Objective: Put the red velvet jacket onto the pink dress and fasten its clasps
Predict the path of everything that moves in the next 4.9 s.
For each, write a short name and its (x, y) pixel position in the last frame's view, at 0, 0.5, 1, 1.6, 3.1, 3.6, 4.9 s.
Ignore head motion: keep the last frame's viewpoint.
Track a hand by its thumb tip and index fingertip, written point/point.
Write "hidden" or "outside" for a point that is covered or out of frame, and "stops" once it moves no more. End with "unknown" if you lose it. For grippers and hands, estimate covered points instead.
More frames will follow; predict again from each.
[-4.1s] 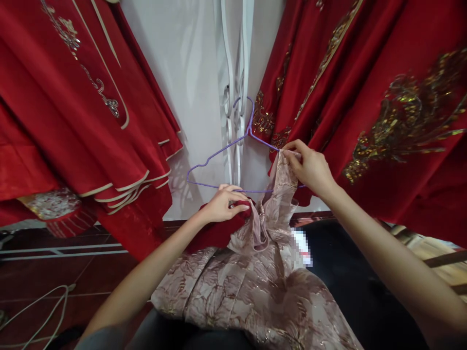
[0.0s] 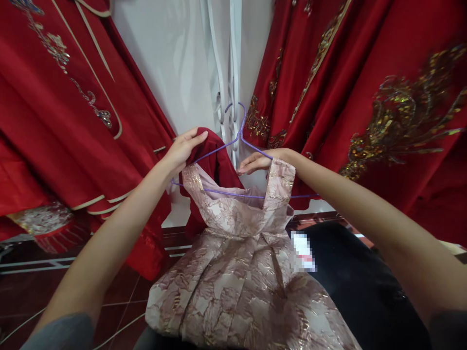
red velvet jacket: (215, 163) (217, 167) (232, 169) (215, 176) (245, 169) (245, 173) (245, 205)
left hand: (212, 132)/(213, 136) (210, 133)/(212, 137) (185, 143)/(186, 144) (195, 144)/(195, 145) (190, 141)/(190, 144) (187, 161)/(185, 157) (231, 197)/(221, 189)
right hand: (241, 174)/(240, 177) (243, 176)/(246, 174) (271, 160)/(267, 154) (287, 144)/(284, 142) (311, 151)/(304, 141) (351, 177)/(333, 167) (254, 193)/(254, 184)

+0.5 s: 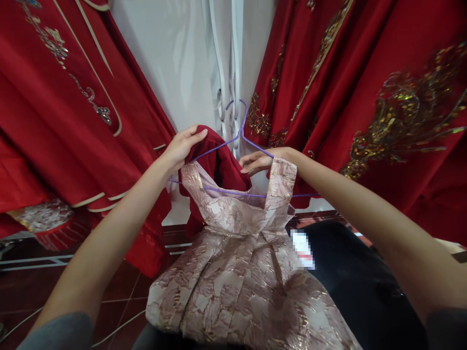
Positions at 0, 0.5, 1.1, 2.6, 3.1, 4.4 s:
red velvet jacket: (217, 165) (232, 167) (215, 174) (245, 167) (246, 171) (245, 204)
left hand: (211, 130)/(212, 134) (185, 141)/(186, 142) (196, 141)/(196, 143) (190, 139)/(190, 141) (187, 159)/(185, 155) (232, 195)/(221, 187)
right hand: (243, 174)/(247, 172) (272, 158)/(268, 153) (288, 142)/(285, 140) (312, 149)/(305, 140) (352, 175)/(335, 165) (255, 192)/(255, 182)

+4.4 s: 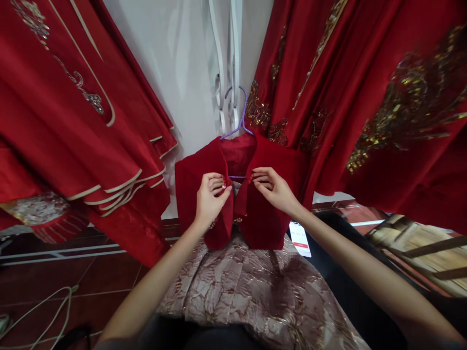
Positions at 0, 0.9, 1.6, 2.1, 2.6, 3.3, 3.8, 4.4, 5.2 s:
left hand: (231, 187)/(220, 178) (238, 176)/(237, 175) (237, 182)/(240, 173) (243, 177)/(240, 176) (241, 178)/(241, 177) (233, 177)/(240, 179) (236, 178)/(246, 186) (240, 181)/(248, 183) (213, 201)/(226, 204)
right hand: (254, 182)/(254, 173) (248, 177)/(250, 171) (247, 174)/(248, 172) (247, 176)/(248, 172) (246, 177)/(249, 172) (245, 200)/(251, 188) (257, 205)/(260, 197) (276, 193)/(280, 187) (234, 216)/(240, 208)

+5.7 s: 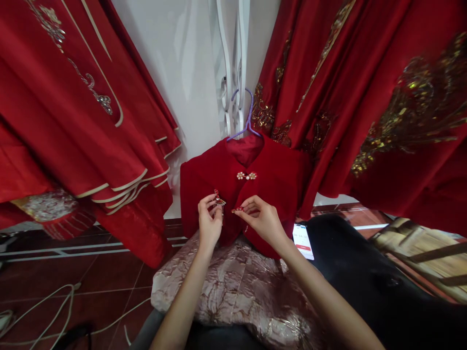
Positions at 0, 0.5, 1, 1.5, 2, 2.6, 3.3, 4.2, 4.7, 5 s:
left hand: (222, 206)/(216, 198) (223, 203)/(215, 196) (224, 200)/(221, 196) (217, 207)/(213, 200) (233, 229)/(230, 225) (238, 228)/(232, 222) (235, 227)/(233, 223) (213, 220)/(211, 216) (233, 228)/(233, 221) (232, 228)/(234, 224)
right hand: (236, 212)/(242, 209) (229, 199)/(228, 198) (226, 197)/(225, 197) (237, 204)/(234, 200) (236, 222)/(241, 222) (240, 225)/(244, 224) (237, 224)/(241, 225) (247, 215)/(246, 213) (239, 224)/(238, 218) (239, 223)/(239, 219)

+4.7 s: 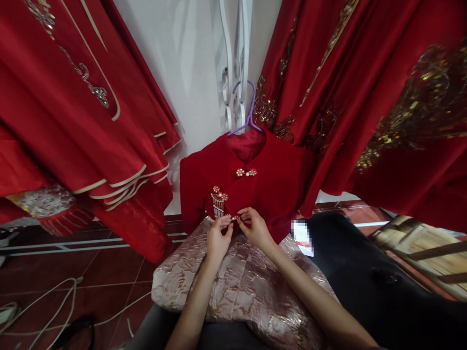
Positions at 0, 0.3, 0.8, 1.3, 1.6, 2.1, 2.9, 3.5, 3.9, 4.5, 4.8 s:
red velvet jacket: (244, 191) (244, 191) (244, 190) (245, 192) (245, 192) (245, 191) (249, 193) (247, 191) (246, 193) (250, 162) (251, 158)
left hand: (233, 225)/(233, 218) (232, 225)/(234, 221) (232, 223)/(231, 223) (221, 197)/(221, 194) (220, 196)/(222, 194) (227, 194)/(229, 195) (251, 175)/(249, 173) (247, 174)/(246, 172) (234, 162)/(231, 142) (214, 165)/(216, 144) (199, 156)/(199, 158)
right hand: (240, 221)/(238, 215) (239, 221)/(239, 216) (236, 221)/(236, 219) (250, 231)/(248, 229) (248, 231)/(246, 229) (250, 235)/(247, 233) (278, 234)/(273, 234) (272, 225)/(269, 224) (241, 174)/(241, 157) (269, 160)/(281, 146) (278, 147)/(293, 141)

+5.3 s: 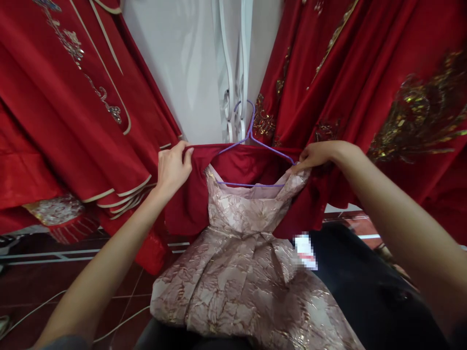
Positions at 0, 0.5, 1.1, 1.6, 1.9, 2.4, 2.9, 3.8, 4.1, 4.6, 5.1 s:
pink brocade dress: (245, 262) (246, 264) (249, 263) (249, 261) (250, 260) (248, 275) (251, 279) (251, 280) (256, 281) (252, 274) (249, 263)
red velvet jacket: (247, 167) (195, 194) (188, 215) (201, 206) (198, 203) (186, 216) (205, 231) (211, 225) (213, 235) (213, 230) (189, 219)
left hand: (191, 149)/(192, 147) (184, 149)/(184, 147) (182, 195)/(178, 198) (210, 165)/(209, 166) (199, 162)/(197, 164) (188, 186)/(185, 188) (241, 197)/(240, 201) (232, 202)/(228, 205) (252, 215)/(250, 215) (241, 193)/(238, 196) (184, 184)/(184, 189)
right hand: (287, 174)/(304, 171) (281, 161)/(284, 160) (287, 161)/(287, 161) (296, 174)/(296, 163) (316, 166)/(311, 165) (327, 207)/(327, 211) (325, 195)/(320, 194) (343, 176)/(336, 174) (309, 156)/(306, 156) (289, 159)/(286, 158) (294, 155)/(293, 154)

